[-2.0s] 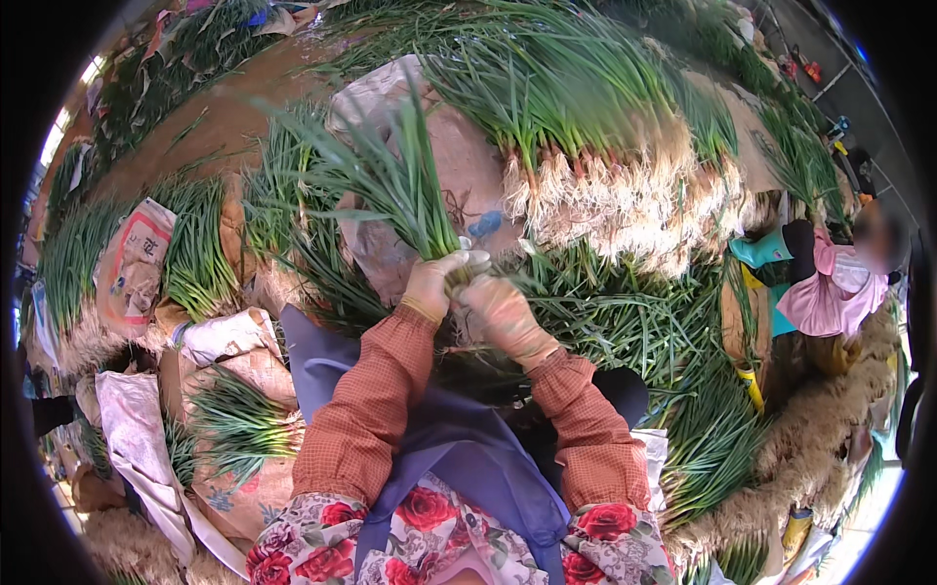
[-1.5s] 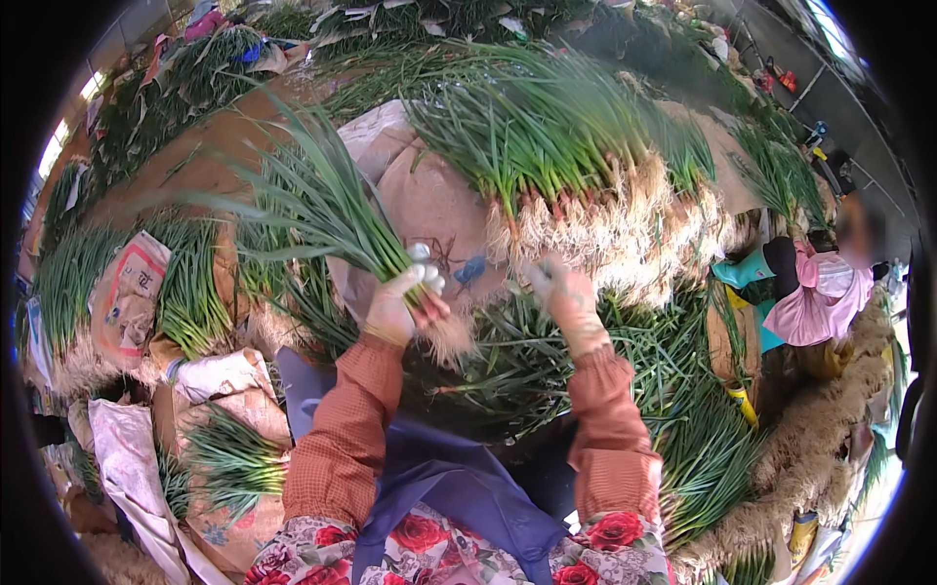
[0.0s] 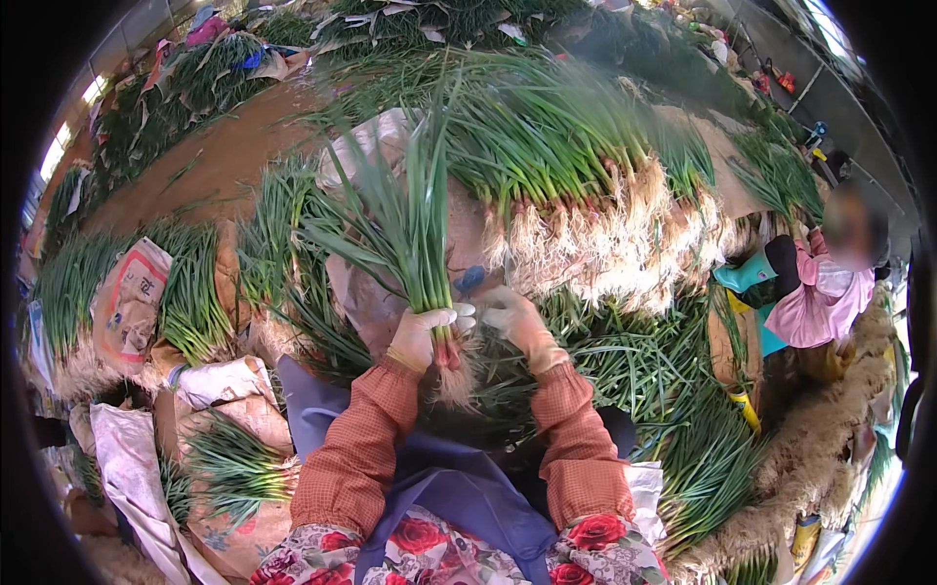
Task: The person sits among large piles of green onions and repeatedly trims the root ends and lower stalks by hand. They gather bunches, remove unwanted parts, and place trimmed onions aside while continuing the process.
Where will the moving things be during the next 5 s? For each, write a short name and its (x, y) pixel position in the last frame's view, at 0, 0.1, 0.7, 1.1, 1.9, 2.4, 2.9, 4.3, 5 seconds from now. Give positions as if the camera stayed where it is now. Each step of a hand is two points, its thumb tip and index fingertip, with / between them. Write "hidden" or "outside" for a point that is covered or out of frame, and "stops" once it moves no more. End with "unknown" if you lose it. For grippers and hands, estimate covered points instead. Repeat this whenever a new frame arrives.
bunch of green onions: (420, 263) (420, 267) (378, 289) (387, 282) (378, 263) (407, 256) (407, 260) (367, 304) (376, 311)
single green onion: hidden hidden hidden hidden (571, 180) (486, 236) hidden hidden hidden
left hand: (448, 310)/(461, 300) (446, 315)/(462, 309) (421, 323)/(429, 308) (427, 319)/(440, 314) (426, 304)/(434, 295) (437, 296)/(457, 289) (437, 309)/(445, 276) (400, 349)/(417, 328) (402, 352)/(427, 348)
right hand: (478, 313)/(478, 301) (466, 308)/(463, 301) (454, 336)/(469, 338) (484, 322)/(489, 323) (577, 207)/(588, 204) (482, 312)/(481, 300) (528, 248)/(527, 245) (520, 373)/(530, 369) (437, 319)/(436, 327)

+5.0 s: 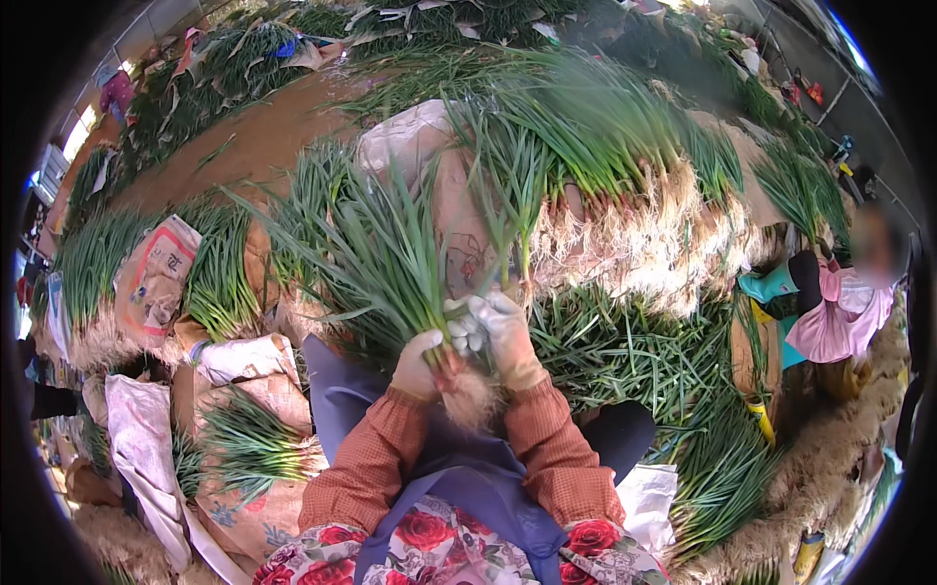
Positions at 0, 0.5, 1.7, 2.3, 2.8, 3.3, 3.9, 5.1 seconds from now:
bunch of green onions: (410, 292) (417, 278) (435, 269) (400, 234) (396, 243) (442, 280) (441, 284) (451, 287)
small handful of green onions: hidden hidden (594, 161) (587, 161) (555, 177) hidden hidden hidden
left hand: (433, 334)/(458, 332) (438, 309)/(458, 291) (446, 309)/(476, 300) (430, 284)/(441, 245) (410, 284)/(431, 246) (459, 329)/(483, 319) (462, 325)/(481, 317) (477, 340)/(490, 344)
right hand: (471, 302)/(469, 311) (623, 275)/(607, 266) (513, 323)/(510, 327) (599, 216)/(616, 195) (553, 244)/(566, 212) (509, 299)/(510, 301) (494, 288)/(502, 287) (523, 307)/(521, 315)

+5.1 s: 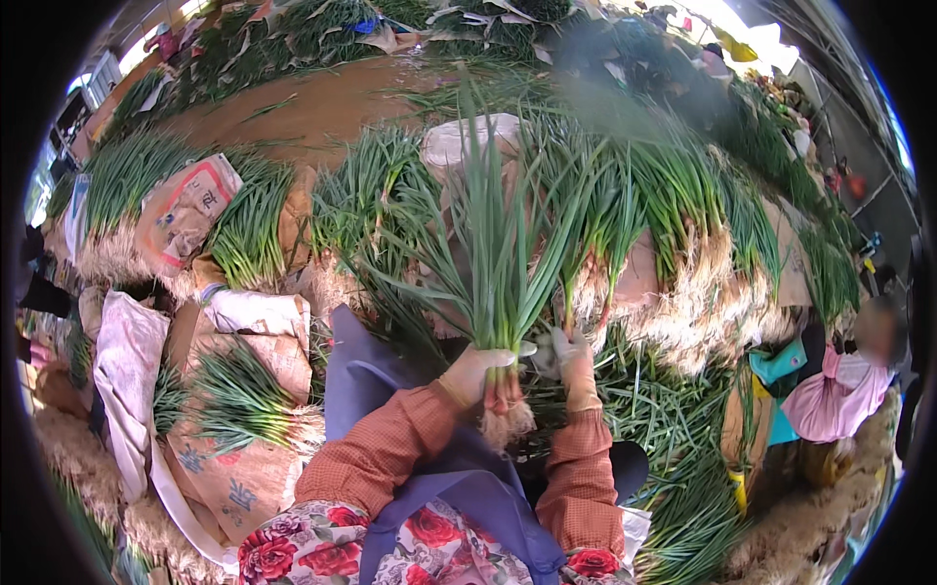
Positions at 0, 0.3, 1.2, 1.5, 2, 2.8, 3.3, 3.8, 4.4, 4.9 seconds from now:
bunch of green onions: (495, 292) (513, 288) (512, 286) (508, 293) (489, 287) (489, 303) (483, 308) (494, 304) (486, 279) (486, 289)
left hand: (508, 348)/(518, 355) (515, 352)/(537, 344) (508, 322)/(542, 324) (496, 333)/(530, 336) (486, 321)/(521, 319) (485, 341)/(511, 343) (476, 338)/(507, 339) (466, 341)/(497, 331) (481, 321)/(510, 312) (483, 326)/(510, 336)
right hand: (553, 328)/(547, 336) (541, 379)/(541, 379) (552, 360)/(551, 338) (549, 299)/(538, 302) (542, 337)/(536, 324) (518, 322)/(528, 323) (578, 334)/(566, 330) (527, 380)/(534, 359) (594, 297)/(578, 298) (605, 312)/(587, 315)

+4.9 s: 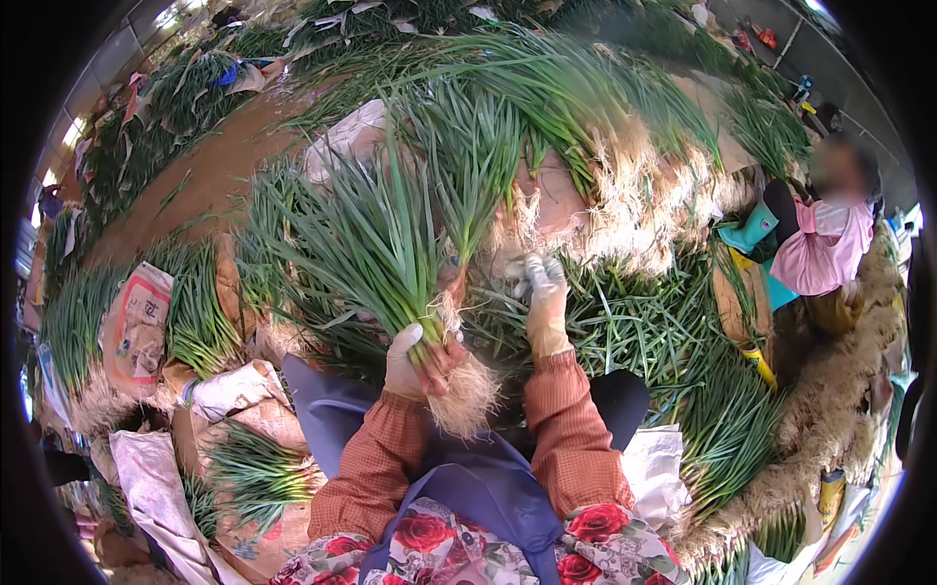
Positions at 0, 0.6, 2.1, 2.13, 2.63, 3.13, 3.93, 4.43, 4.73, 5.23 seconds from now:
bunch of green onions: (398, 285) (391, 286) (383, 304) (385, 304) (377, 301) (385, 292) (385, 278) (380, 261) (391, 245) (380, 253)
left hand: (409, 322)/(442, 320) (400, 333)/(437, 313) (393, 356)/(423, 340) (392, 355)/(422, 339) (382, 344)/(402, 313) (390, 340)/(430, 321) (395, 332)/(424, 310) (384, 299)/(427, 277) (402, 289)/(431, 266) (388, 297)/(421, 269)
right hand: (534, 254)/(517, 264) (546, 260)/(532, 261) (522, 282)/(495, 294) (520, 286)/(491, 300) (476, 340)/(473, 345) (447, 341)/(449, 339) (576, 241)/(552, 224) (481, 264)/(493, 268) (507, 312)/(508, 311) (505, 241)/(519, 244)

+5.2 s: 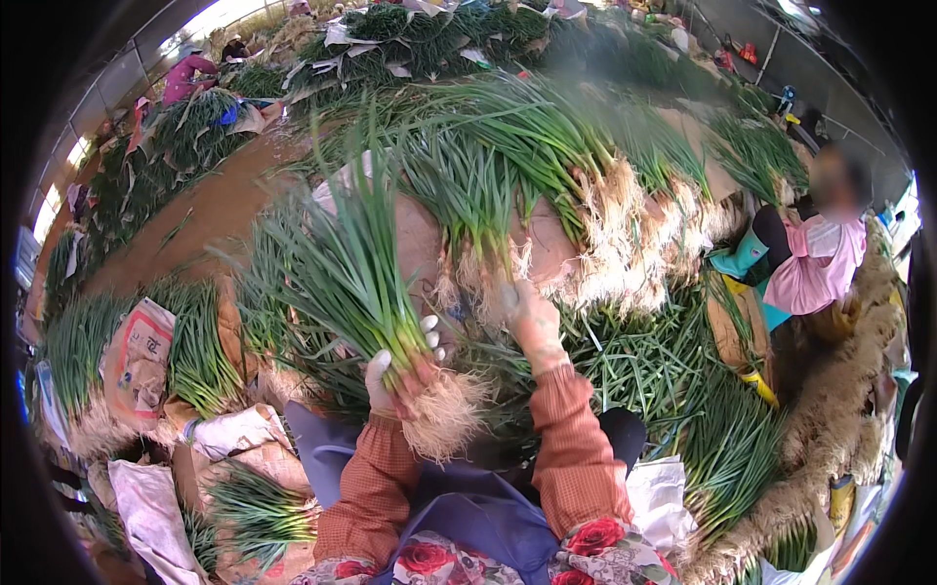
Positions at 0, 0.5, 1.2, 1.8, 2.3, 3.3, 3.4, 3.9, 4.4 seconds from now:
bunch of green onions: (378, 307) (396, 309) (360, 309) (401, 292) (391, 305) (267, 385) (269, 381) (272, 396) (297, 323)
left hand: (387, 350)/(417, 321) (396, 352)/(424, 329) (360, 353)/(394, 317) (378, 345)/(405, 326) (377, 351)/(410, 320) (312, 470)/(339, 413) (314, 468)/(341, 411) (320, 470)/(346, 411) (290, 363)/(305, 314)
right hand: (499, 291)/(512, 293) (525, 371)/(528, 373) (496, 271)/(501, 271) (444, 334)/(445, 332) (518, 348)/(515, 332) (405, 419)/(397, 408) (387, 455)/(374, 434) (437, 420)/(421, 396) (424, 396)/(398, 363)

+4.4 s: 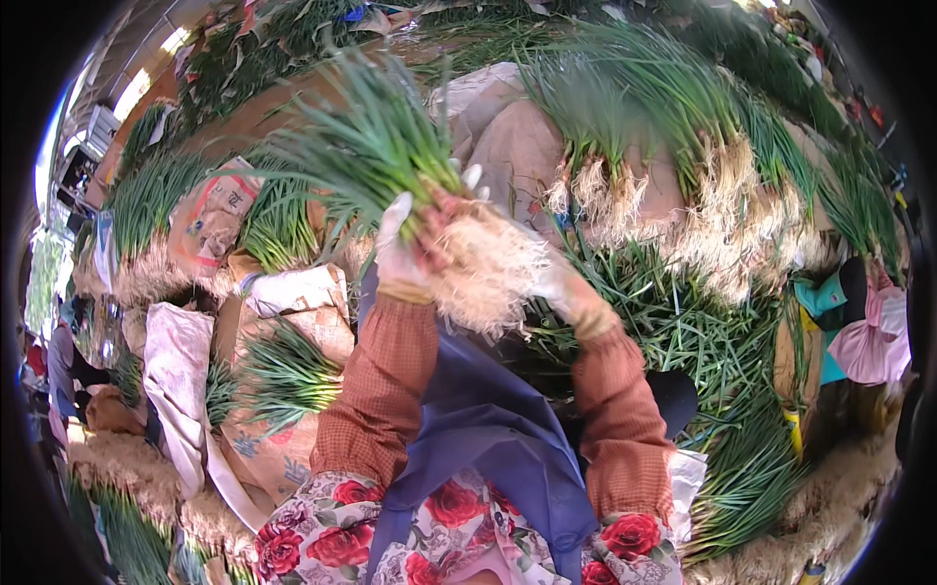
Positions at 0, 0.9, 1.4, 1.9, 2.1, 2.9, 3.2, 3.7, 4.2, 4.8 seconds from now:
bunch of green onions: (410, 175) (193, 323) (245, 438) (243, 427) (227, 426) (271, 385) stops
handful of green onions: hidden hidden hidden hidden hidden (678, 128) (678, 128) (700, 114) (659, 110) (601, 113)
left hand: (402, 193)/(428, 160) (215, 302)/(226, 289) (323, 432)/(329, 428) (329, 435)/(327, 456) (323, 414)/(306, 443) (340, 433)/(334, 422) (325, 273)/(320, 250) (556, 159)/(548, 149) (570, 159)/(565, 156) (575, 156)/(567, 148)
right hand: (516, 272)/(500, 237) (462, 260)/(453, 249) (595, 326)/(591, 320) (572, 299)/(572, 295) (566, 288)/(567, 281) (626, 195)/(645, 185) (630, 178)/(630, 167) (703, 145)/(724, 126) (643, 152)/(646, 126) (621, 148)/(633, 120)

